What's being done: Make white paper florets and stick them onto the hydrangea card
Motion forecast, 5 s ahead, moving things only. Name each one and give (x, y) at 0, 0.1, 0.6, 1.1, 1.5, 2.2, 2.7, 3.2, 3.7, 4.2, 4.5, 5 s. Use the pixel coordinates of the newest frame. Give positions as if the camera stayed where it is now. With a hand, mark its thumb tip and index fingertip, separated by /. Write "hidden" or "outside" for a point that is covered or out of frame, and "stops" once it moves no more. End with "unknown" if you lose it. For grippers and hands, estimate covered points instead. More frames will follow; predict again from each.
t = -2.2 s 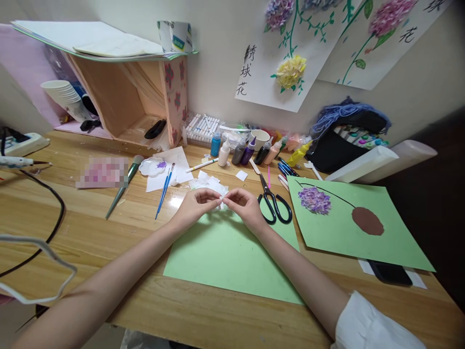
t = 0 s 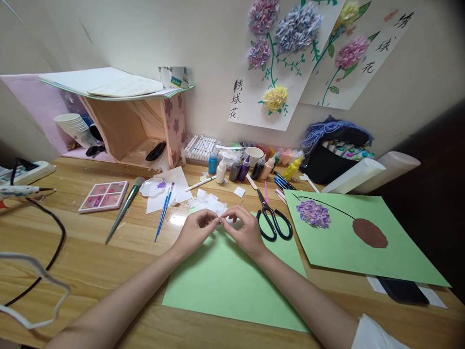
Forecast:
small white paper square: (239, 192) (239, 192) (239, 192) (239, 192) (239, 192) (239, 192) (239, 192) (239, 192) (239, 191) (219, 212) (218, 215) (221, 216)
left hand: (221, 219)/(219, 223) (220, 220)/(219, 222) (221, 220)/(220, 225) (220, 220)/(219, 224) (217, 221)/(216, 225) (218, 219)/(217, 226) (210, 215)/(209, 222) (202, 210)/(201, 201) (225, 237)/(235, 225) (212, 213)/(214, 207) (217, 217)/(218, 217) (218, 220)/(223, 219)
right hand: (224, 219)/(222, 220) (224, 219)/(223, 221) (224, 219)/(224, 222) (222, 220)/(222, 222) (227, 216)/(228, 219) (223, 218)/(223, 221) (228, 213)/(229, 216) (242, 205)/(235, 202) (232, 207)/(234, 196) (230, 214)/(219, 212) (225, 218)/(220, 215) (223, 220)/(225, 214)

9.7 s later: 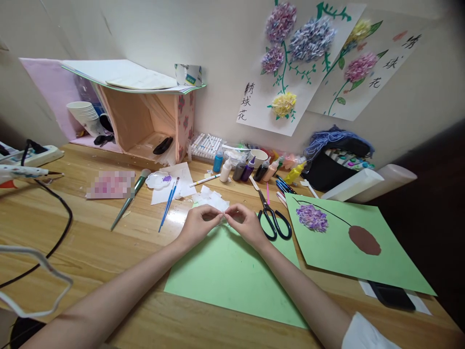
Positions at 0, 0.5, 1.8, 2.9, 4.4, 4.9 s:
left hand: (224, 216)/(225, 217) (224, 217)/(225, 218) (219, 213)/(218, 214) (223, 212)/(219, 208) (223, 214)/(223, 218) (221, 215)/(222, 218)

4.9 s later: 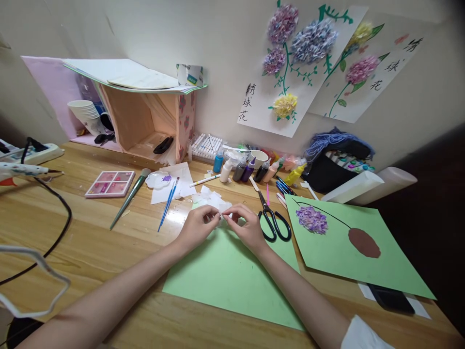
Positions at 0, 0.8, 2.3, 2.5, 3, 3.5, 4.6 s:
right hand: (226, 217)/(223, 215) (227, 216)/(226, 216) (226, 219)/(225, 216) (226, 219)/(223, 216) (226, 219)/(222, 217) (226, 219)/(225, 219) (226, 221)/(228, 223)

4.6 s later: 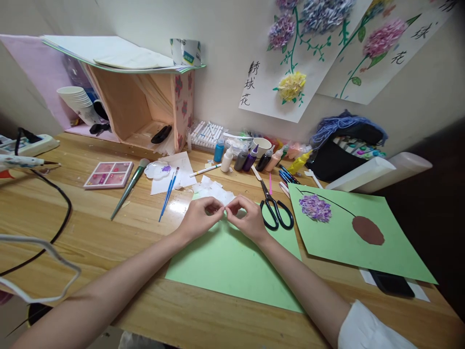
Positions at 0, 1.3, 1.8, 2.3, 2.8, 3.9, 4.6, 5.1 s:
left hand: (224, 210)/(225, 212) (210, 204)/(210, 207) (210, 205)/(209, 204) (208, 204)/(209, 206) (219, 199)/(217, 202) (224, 201)/(222, 206) (229, 208)/(224, 203) (221, 199)/(221, 199)
right hand: (227, 210)/(229, 213) (249, 190)/(246, 189) unknown

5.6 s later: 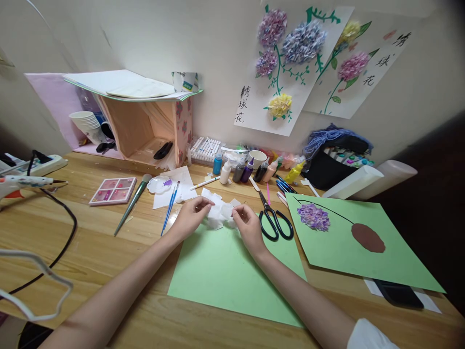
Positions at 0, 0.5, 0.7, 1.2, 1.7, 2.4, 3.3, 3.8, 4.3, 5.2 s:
white tissue paper piece: (227, 210) (225, 211) (222, 219) (220, 219) (219, 221) (219, 219) hidden hidden hidden hidden
left hand: (212, 206)/(215, 207) (219, 212)/(217, 216) (221, 213)/(220, 223) (219, 213)/(218, 222) (217, 213)/(218, 223) (216, 217)/(216, 225) (200, 201)/(198, 200) (205, 214)/(206, 217) (214, 210)/(213, 213) (224, 215)/(221, 220)
right hand: (233, 211)/(233, 214) (231, 213)/(231, 216) (226, 218)/(227, 220) (225, 219)/(225, 222) (224, 221)/(223, 222) (223, 221)/(222, 223) (236, 213)/(237, 205) (235, 214)/(234, 208) (230, 216)/(227, 214) (228, 218)/(226, 221)

